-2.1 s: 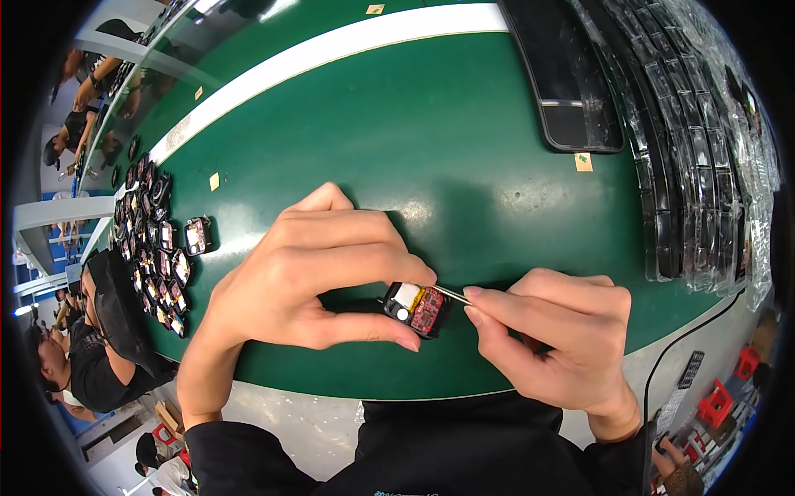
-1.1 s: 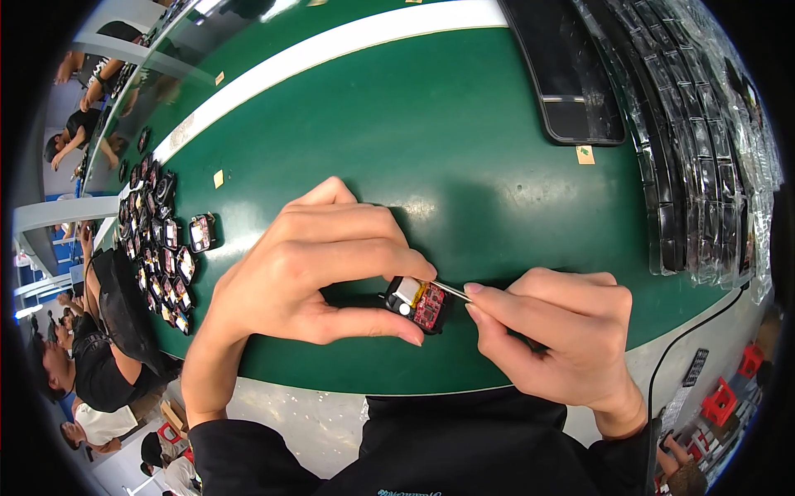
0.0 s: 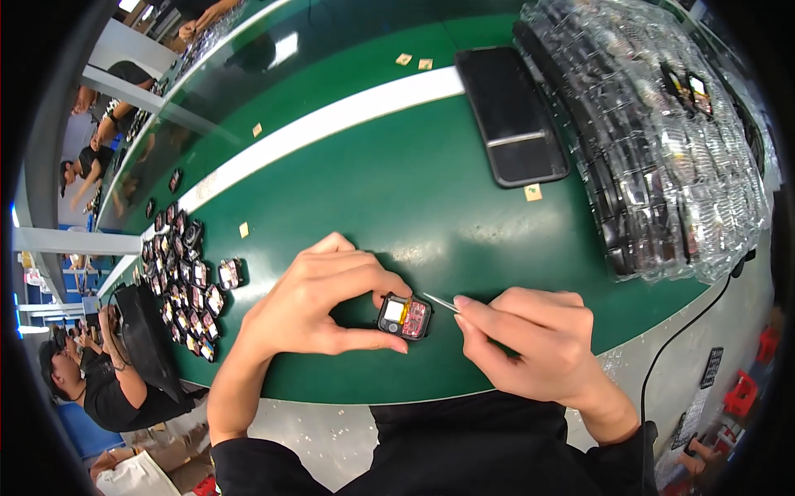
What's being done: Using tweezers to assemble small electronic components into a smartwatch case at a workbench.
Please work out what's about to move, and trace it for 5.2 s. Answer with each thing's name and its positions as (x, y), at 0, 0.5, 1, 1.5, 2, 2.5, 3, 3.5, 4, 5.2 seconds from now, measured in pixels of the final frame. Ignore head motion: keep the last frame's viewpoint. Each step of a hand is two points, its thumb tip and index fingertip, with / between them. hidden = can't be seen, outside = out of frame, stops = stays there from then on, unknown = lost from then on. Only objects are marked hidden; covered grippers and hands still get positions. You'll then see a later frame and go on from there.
metal tweezers with black grip: (466, 314) (468, 306) (461, 305) (474, 304) (494, 293) (495, 292) (484, 316) (471, 308) (461, 310) (487, 311)
open black smartwatch case: (405, 316) (385, 268) (651, 80) stops
open black smartwatch case: (175, 180) (175, 180) (175, 180) (226, 198) (334, 235) (368, 262) (410, 308) stops
left hand: (399, 351)/(406, 297) (393, 290)/(384, 230) (599, 85)/(622, 38) (216, 157)/(208, 144) (356, 244)/(357, 183) (390, 284)/(385, 216) (412, 338)/(424, 275) (408, 344)/(420, 281) (410, 342)/(412, 283) (403, 340)/(412, 287)
right hand: (468, 321)/(466, 306) (461, 310)/(461, 290) (449, 305)/(447, 287) (462, 303)/(460, 287) (484, 291)/(484, 275) (486, 291)/(486, 275) (477, 315)/(469, 300) (468, 313)/(460, 297) (467, 313)/(457, 295) (479, 309)/(472, 295)

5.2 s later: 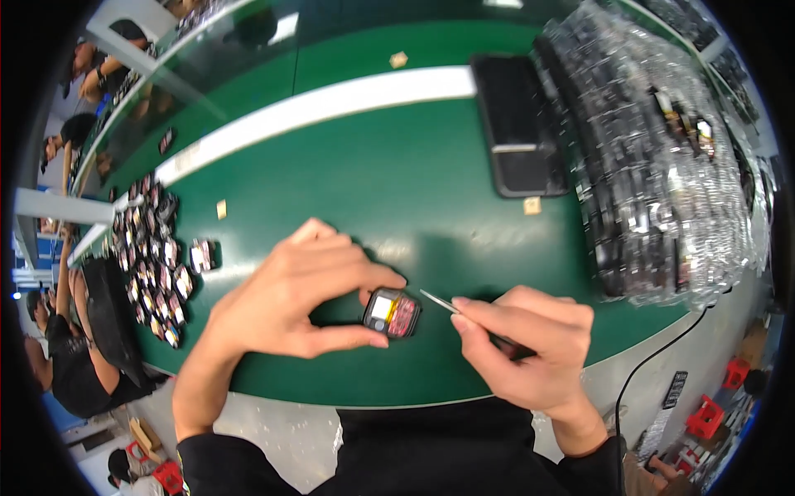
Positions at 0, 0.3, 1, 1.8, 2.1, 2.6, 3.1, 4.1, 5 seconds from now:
metal tweezers with black grip: (472, 320) (461, 315) (462, 302) (480, 303) (482, 297) (477, 312) (454, 317) (445, 315) (444, 325)
open black smartwatch case: (393, 312) (375, 304) (656, 77) stops
open black smartwatch case: (166, 140) (166, 140) (166, 140) (244, 136) (383, 279) (396, 285) (404, 314) (400, 314) (393, 322)
left hand: (380, 343)/(395, 289) (370, 329)/(383, 280) (642, 91)/(656, 58) (253, 156)/(251, 122) (378, 330)/(409, 242) (384, 319)/(393, 258) (387, 350)/(405, 284) (387, 348)/(395, 287) (377, 357)/(392, 295)
right hand: (463, 318)/(458, 303) (447, 317)/(451, 295) (450, 302)/(449, 279) (464, 298)/(469, 281) (468, 290)/(474, 270) (466, 305)/(469, 283) (454, 318)/(446, 308) (452, 320)/(447, 305) (448, 328)/(445, 313)

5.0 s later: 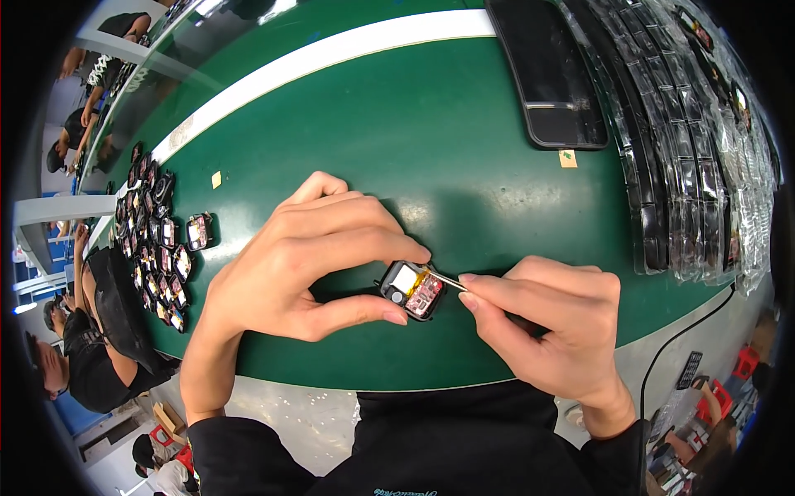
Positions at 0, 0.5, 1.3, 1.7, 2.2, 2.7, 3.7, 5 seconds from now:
metal tweezers with black grip: (473, 294) (476, 294) (474, 295) (476, 294) (482, 297) (476, 302) (489, 272) (507, 273)
open black smartwatch case: (412, 290) (413, 292) (413, 293) (412, 293) (412, 292) (408, 294) hidden (719, 53)
open black smartwatch case: (137, 151) (137, 151) (137, 151) (137, 151) (137, 151) (137, 151) (137, 151) (248, 93)
right hand: (477, 297)/(474, 279) (476, 298)/(473, 280) (475, 295)/(469, 281) (477, 298)/(475, 284) (479, 299)/(477, 284) (478, 297)/(470, 288) (483, 276)/(479, 259) (491, 270)/(494, 252)

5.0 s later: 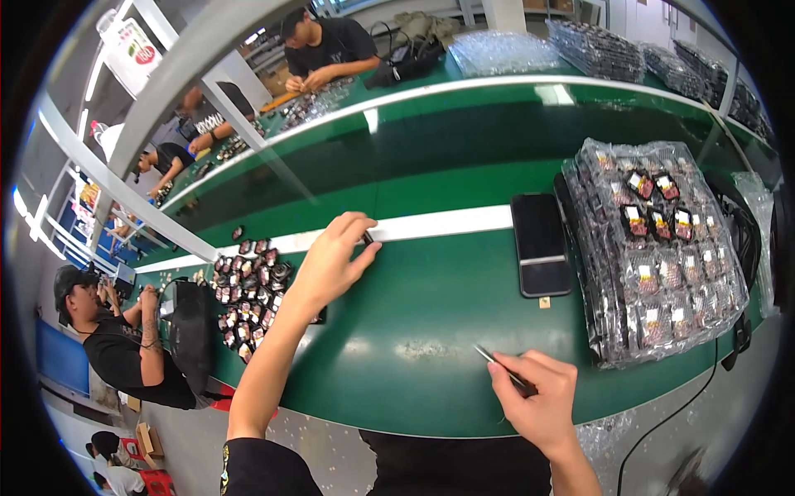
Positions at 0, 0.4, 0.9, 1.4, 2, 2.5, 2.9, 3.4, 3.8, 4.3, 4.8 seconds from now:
metal tweezers with black grip: (503, 368) (505, 370) (506, 369) (498, 381) (491, 385) (488, 381) (486, 382) (488, 383) (487, 386) (482, 385) (493, 374)
open black smartwatch case: (366, 237) (422, 291) (419, 305) (452, 373) (453, 375) (453, 371) (448, 374) (448, 376) (448, 379) (443, 377) (435, 375)
left hand: (369, 241)/(368, 221) (411, 321)/(437, 296) (415, 327)/(423, 279) (439, 399)/(460, 356) (437, 404)/(459, 360) (441, 399)/(455, 357) (433, 401)/(451, 361) (434, 402)/(450, 363) (436, 403)/(453, 367) (432, 400)/(449, 366) (426, 387)/(436, 359)
right hand: (494, 366)/(497, 355) (497, 367)/(499, 354) (497, 366)/(499, 353) (493, 380)/(492, 368) (490, 385)/(486, 374) (489, 383)/(486, 367) (488, 384)/(483, 369) (488, 385)/(484, 374) (485, 388)/(483, 376) (482, 385)/(475, 375) (484, 372)/(485, 358)

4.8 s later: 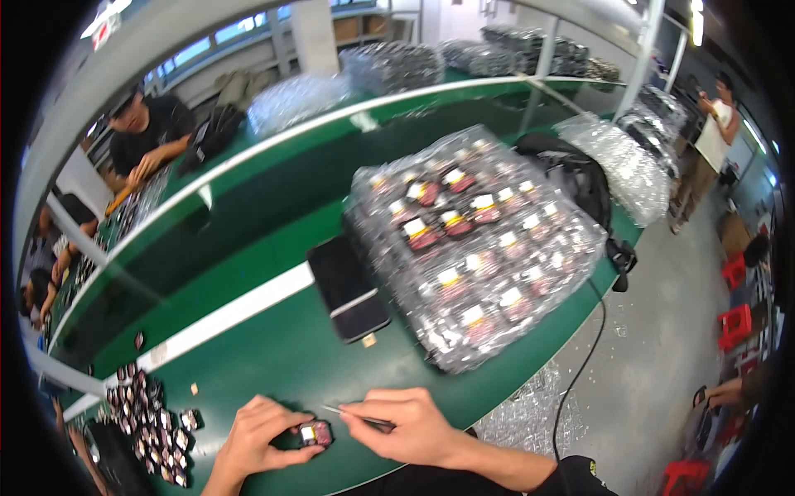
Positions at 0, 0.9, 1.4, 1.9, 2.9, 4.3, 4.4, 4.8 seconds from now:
metal tweezers with black grip: (358, 417) (357, 407) (360, 406) (369, 405) (372, 414) (352, 419) (353, 421) (356, 425)
open black smartwatch case: (314, 434) (509, 195) (520, 192) (520, 192) (520, 192) hidden hidden hidden
open black smartwatch case: (139, 340) (139, 340) (139, 340) (209, 341) (284, 412) (306, 420) (306, 424) (309, 427)
left hand: (317, 446)/(309, 419) (500, 202)/(504, 179) (213, 302)/(208, 277) (228, 343)/(222, 319) (324, 438)/(313, 397) (327, 453)/(316, 410) (324, 456)/(317, 413) (326, 459)/(320, 417)
right hand: (349, 418)/(342, 405) (347, 409)/(346, 399) (352, 407)/(350, 397) (361, 407)/(359, 397) (366, 412)/(361, 401) (357, 422)/(344, 410) (356, 423)/(345, 413) (359, 425)/(348, 417)

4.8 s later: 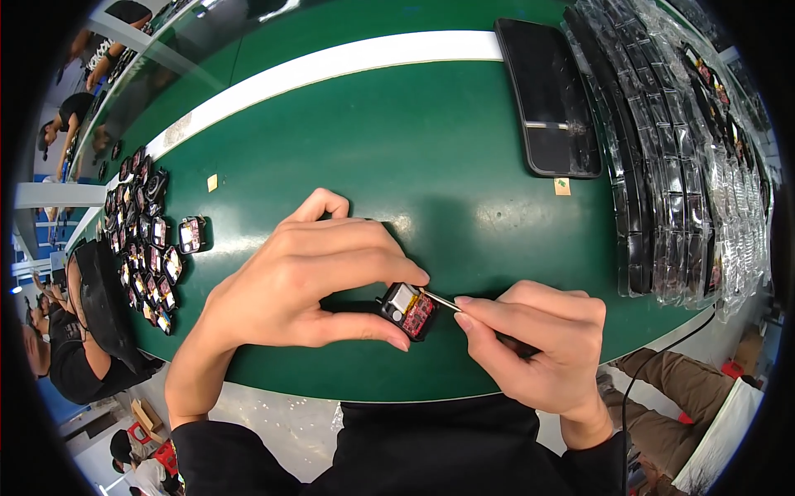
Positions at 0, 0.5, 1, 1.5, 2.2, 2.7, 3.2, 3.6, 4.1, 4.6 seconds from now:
metal tweezers with black grip: (471, 315) (473, 316) (469, 316) (470, 315) (468, 315) (465, 317) (467, 321) (488, 322) (480, 311) (462, 301)
open black smartwatch case: (407, 310) (406, 313) (409, 313) (411, 315) (409, 316) (412, 318) (415, 325) (414, 324) (491, 384) hidden
left hand: (396, 355)/(414, 283) (397, 353)/(414, 289) (395, 350)/(412, 286) (397, 348)/(412, 285) (396, 347)/(412, 283) (394, 348)/(408, 283) (394, 350)/(407, 288) (398, 341)/(411, 284) (391, 320)/(400, 276) (510, 163)/(502, 45)
right hand: (470, 314)/(468, 301) (471, 317)/(467, 303) (466, 315)/(460, 302) (468, 319)/(465, 306) (467, 318)/(468, 303) (465, 317)/(456, 308) (462, 320)/(457, 309) (475, 317)/(477, 305) (466, 310)/(470, 288) (455, 305)/(453, 282)

